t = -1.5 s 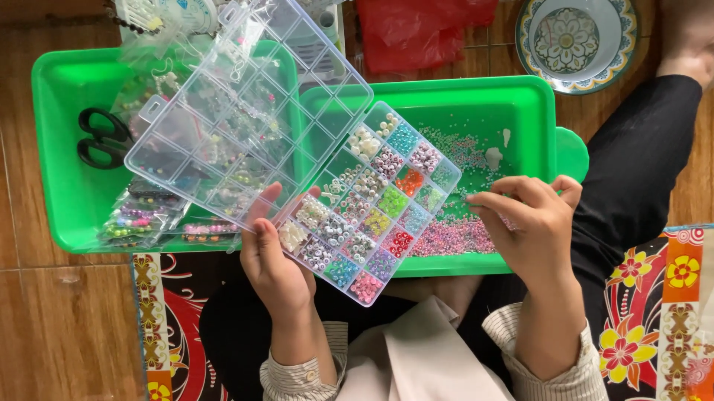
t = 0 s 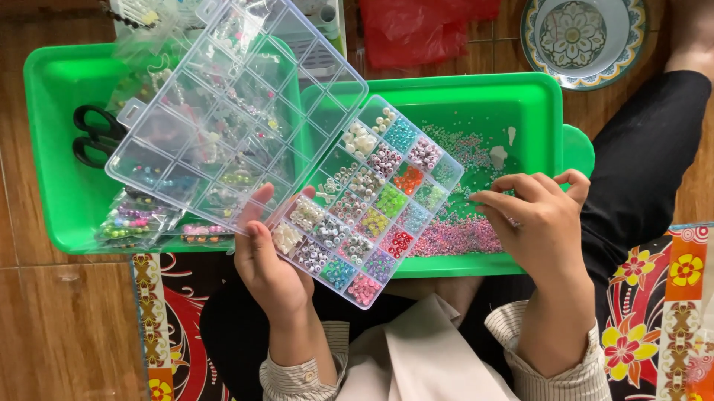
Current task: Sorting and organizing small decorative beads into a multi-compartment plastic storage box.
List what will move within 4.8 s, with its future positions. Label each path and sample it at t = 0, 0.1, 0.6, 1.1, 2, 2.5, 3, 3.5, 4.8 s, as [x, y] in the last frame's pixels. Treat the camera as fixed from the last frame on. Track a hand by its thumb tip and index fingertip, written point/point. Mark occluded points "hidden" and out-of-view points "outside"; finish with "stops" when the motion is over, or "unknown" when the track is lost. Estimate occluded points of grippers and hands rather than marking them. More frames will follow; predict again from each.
right hand: [478, 201]/[474, 200] [475, 201]/[473, 201] [473, 198]/[469, 197] [468, 217]/[463, 208] [467, 193]/[460, 192] [445, 213]/[444, 205] [470, 195]/[461, 187] [473, 189]/[462, 187] [480, 195]/[482, 181]

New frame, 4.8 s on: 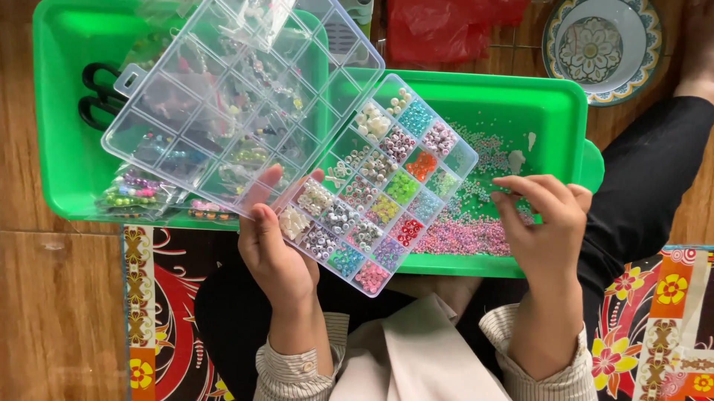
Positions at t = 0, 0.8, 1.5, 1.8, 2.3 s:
right hand: [493, 200]/[497, 186] [481, 196]/[476, 190] [483, 210]/[495, 197] [482, 200]/[485, 192] [484, 201]/[485, 196]

